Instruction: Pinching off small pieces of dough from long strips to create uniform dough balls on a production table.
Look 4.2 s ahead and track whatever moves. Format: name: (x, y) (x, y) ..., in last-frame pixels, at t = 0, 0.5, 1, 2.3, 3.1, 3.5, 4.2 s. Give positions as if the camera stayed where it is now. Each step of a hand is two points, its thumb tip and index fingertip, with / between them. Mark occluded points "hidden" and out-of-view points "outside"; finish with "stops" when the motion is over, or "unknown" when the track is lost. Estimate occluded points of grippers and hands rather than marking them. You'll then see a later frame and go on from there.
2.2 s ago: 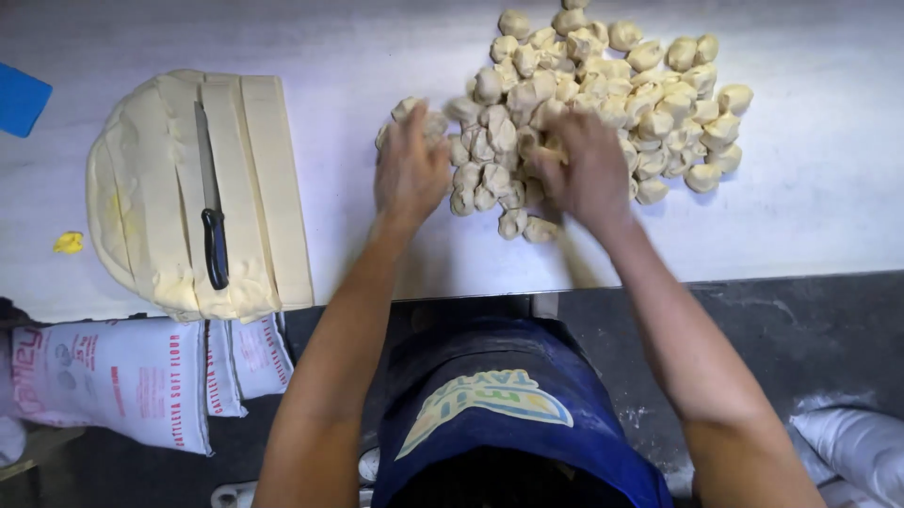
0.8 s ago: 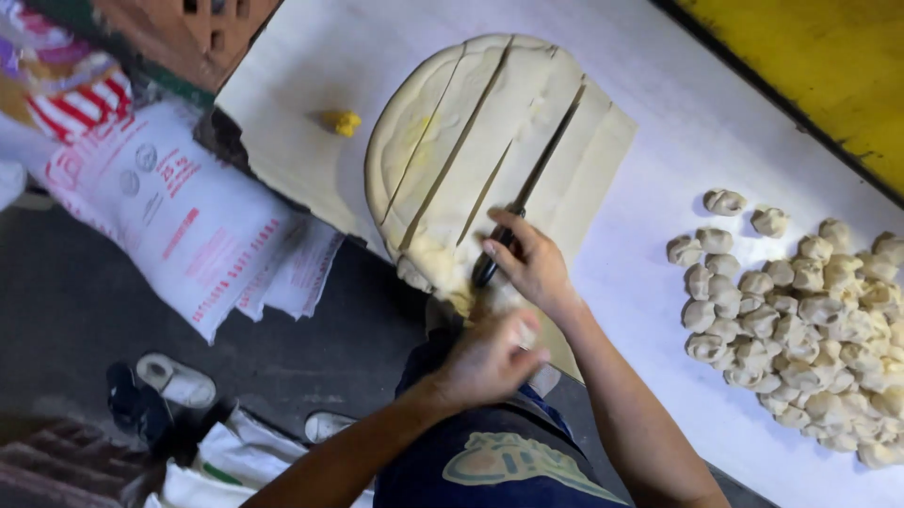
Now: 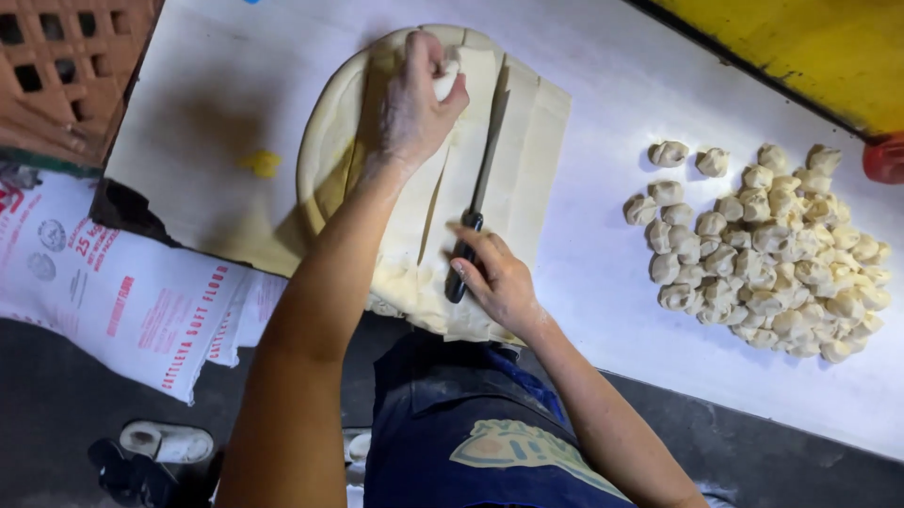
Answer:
long dough strip: (424, 183) (436, 139) (348, 287) (630, 327) (631, 337) (620, 318) (550, 324)
left hand: (460, 81)/(443, 70) (381, 129)/(393, 104) (80, 302)/(133, 282) (677, 325)/(650, 317) (662, 307)/(661, 277) (676, 324)/(643, 310) (665, 372)/(650, 346)
right hand: (458, 264)/(460, 226) (472, 83)/(465, 48) (371, 274)/(351, 259) (671, 352)/(675, 326) (650, 341)/(653, 314) (677, 363)/(683, 334) (654, 391)/(688, 347)

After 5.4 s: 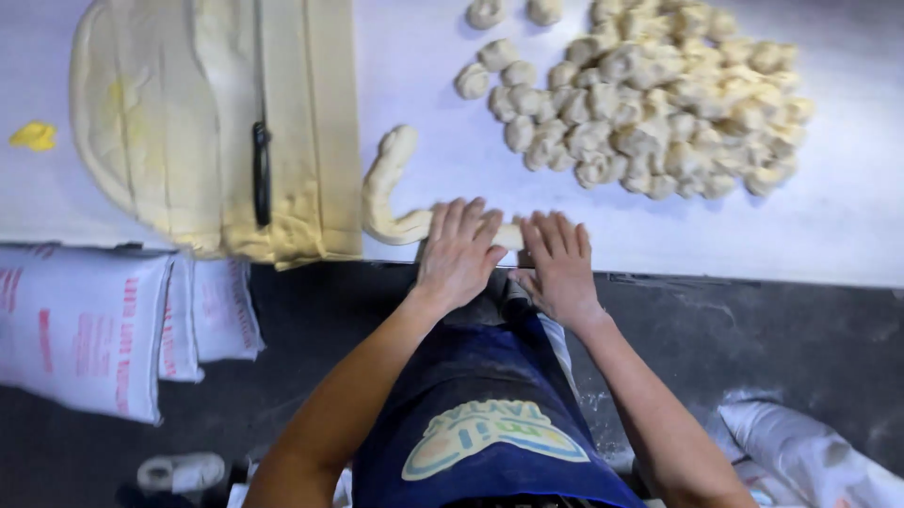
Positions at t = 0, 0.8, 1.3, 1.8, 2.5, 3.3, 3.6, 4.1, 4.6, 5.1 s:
long dough strip: (431, 226) (419, 227) (408, 227) (402, 229) (395, 231) (383, 232) (384, 229) (378, 212) (382, 197) (373, 180)
left hand: (508, 245)/(499, 206) (548, 249)/(551, 232) (569, 215)/(551, 180) (519, 243)/(523, 202) (504, 226)/(499, 202) (475, 219)/(472, 193) (494, 213)/(492, 199) (461, 220)/(453, 197) (469, 176)/(461, 175) (425, 231)/(410, 197)
right hand: (514, 259)/(530, 212) (566, 208)/(558, 227) (583, 428)/(553, 403) (543, 195)/(539, 210) (550, 182)/(548, 175) (525, 170)/(523, 166) (498, 174)/(499, 187) (497, 165)/(495, 161) (468, 245)/(458, 248) (428, 188)/(426, 202)

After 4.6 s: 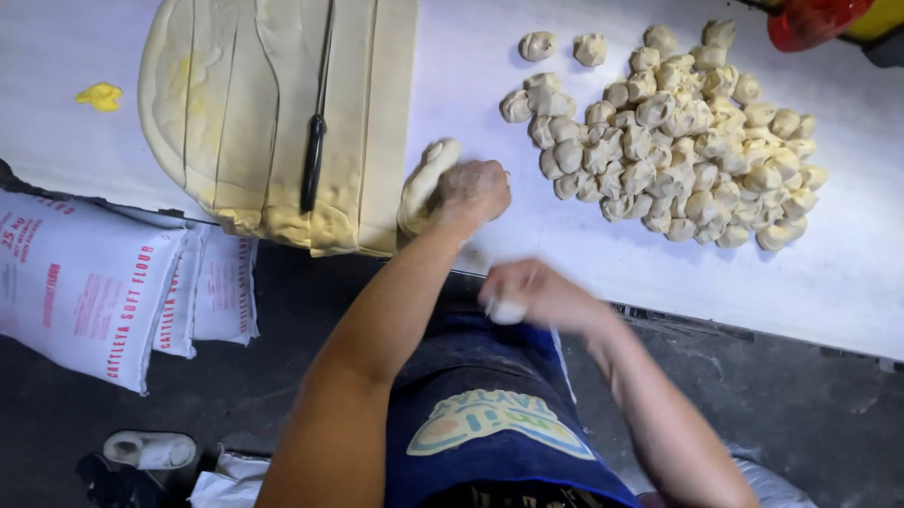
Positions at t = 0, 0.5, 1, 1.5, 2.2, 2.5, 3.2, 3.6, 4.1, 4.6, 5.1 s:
long dough strip: (418, 202) (416, 185) (437, 204) (450, 228) (493, 236) (498, 239) (489, 232) (479, 215) (475, 213) (454, 218) (444, 196)
small dough ball: hidden (470, 217) (494, 140) stops
left hand: (504, 195)/(495, 194) (457, 240)/(449, 206) (527, 209)/(518, 213) (449, 173)/(439, 150) (501, 228)/(492, 201) (536, 262)/(539, 224) (557, 250)/(557, 246) (520, 233)/(523, 210) (542, 223)/(539, 224) (491, 233)/(494, 205) (519, 192)/(506, 185)
right hand: (502, 257)/(490, 259) (465, 201)/(460, 213) (524, 274)/(515, 288) (484, 255)/(488, 227) (505, 264)/(511, 222) (561, 264)/(571, 239) (576, 237)/(565, 243) (592, 196)/(602, 167) (561, 212)/(553, 228) (520, 193)/(513, 198) (487, 343)/(463, 340)

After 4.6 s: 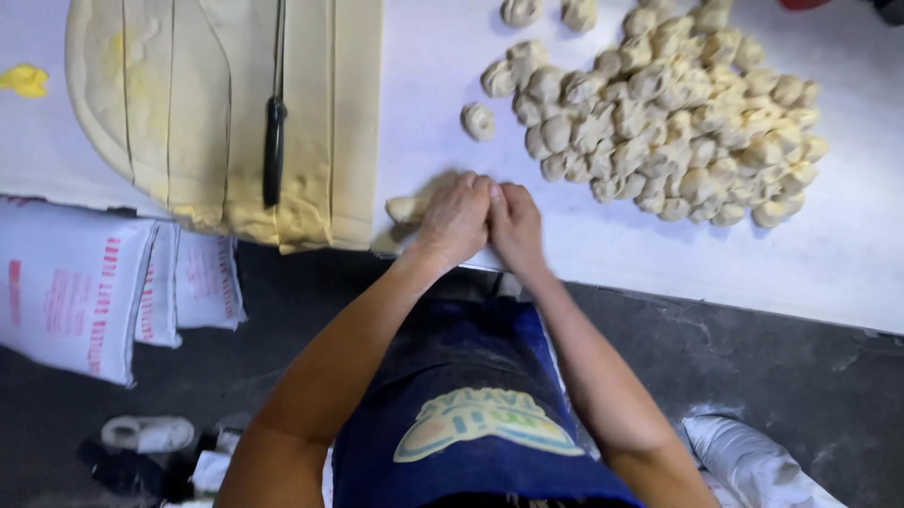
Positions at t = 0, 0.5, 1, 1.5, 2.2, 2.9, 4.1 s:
long dough strip: (441, 209) (430, 183) (440, 216) (441, 207) (471, 201) (475, 225) (503, 215)
left hand: (482, 223)/(484, 194) (511, 177)/(497, 170) (464, 221)/(461, 182) (484, 215)/(475, 177) (492, 184)/(490, 183) (466, 238)/(468, 211) (508, 225)/(505, 209)
right hand: (512, 181)/(504, 186) (473, 361)/(448, 357) (477, 174)/(478, 190) (464, 305)/(482, 306) (499, 217)/(494, 230) (494, 213)/(489, 205) (524, 188)/(515, 184)

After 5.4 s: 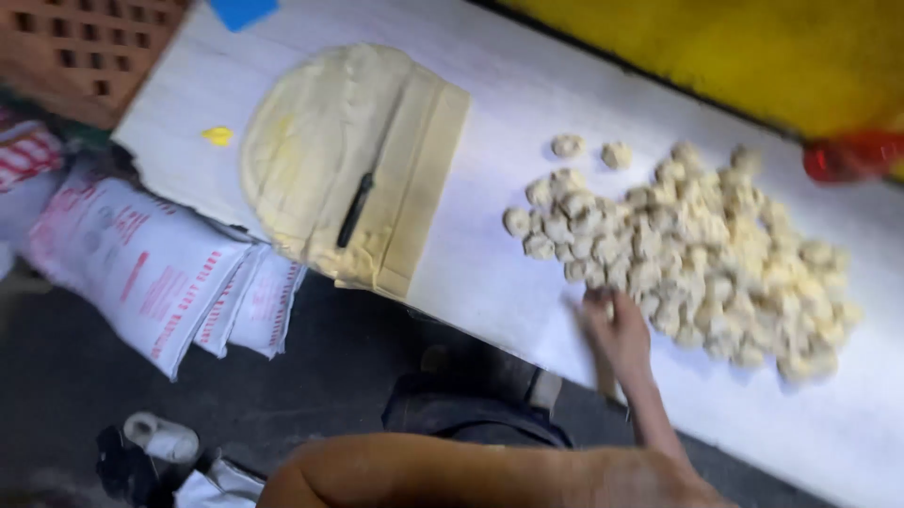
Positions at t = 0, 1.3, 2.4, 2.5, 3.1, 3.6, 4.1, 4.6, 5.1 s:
knife with blue handle: (370, 169) (352, 151) (301, 130) stops
long dough strip: (391, 176) (391, 176) (398, 180) (401, 183) (220, 252) (493, 300) (561, 311) (554, 332) (555, 327)
left hand: (628, 352)/(632, 303) (323, 187)/(320, 198) (377, 63)/(372, 60) (384, 57)/(377, 60) (14, 66)/(25, 85) (370, 246)/(382, 211) (538, 306)/(527, 285) (497, 313)/(508, 287) (496, 325)/(501, 290)
right hand: (585, 303)/(599, 304) (368, 270)/(370, 266) (364, 101)/(385, 63) (362, 129)/(381, 95) (181, 277)/(181, 267) (563, 352)/(542, 318) (549, 329)/(572, 297) (495, 338)/(516, 311) (521, 342)/(543, 313)

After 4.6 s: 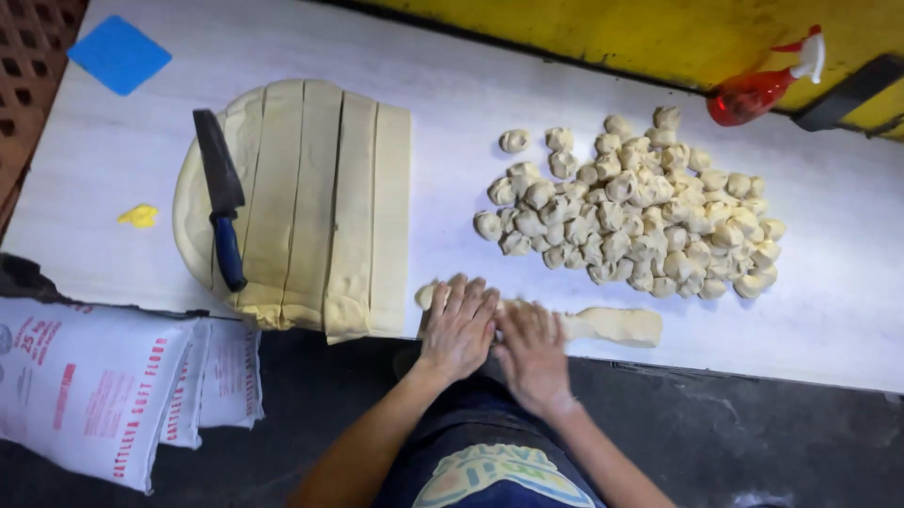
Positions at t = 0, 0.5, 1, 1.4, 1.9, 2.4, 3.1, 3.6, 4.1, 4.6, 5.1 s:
long dough strip: (540, 316) (541, 317) (549, 303) (464, 323) (432, 308) (436, 303) (474, 328) (436, 312) (423, 307) (424, 309) (416, 299)
left hand: (497, 322)/(497, 294) (499, 334)/(492, 300) (588, 346)/(577, 301) (503, 364)/(496, 301) (506, 336)/(499, 309) (512, 330)/(512, 295) (527, 338)/(534, 314) (529, 342)/(528, 315) (533, 345)/(538, 326) (552, 330)/(536, 290) (505, 344)/(509, 311)
right hand: (499, 346)/(509, 313) (523, 340)/(533, 305) (614, 346)/(628, 314) (522, 376)/(531, 319) (504, 344)/(517, 310) (512, 338)/(522, 299) (558, 339)/(562, 313) (544, 342)/(552, 320) (554, 312)/(547, 324) (584, 454)/(571, 446) (525, 308)/(521, 318)

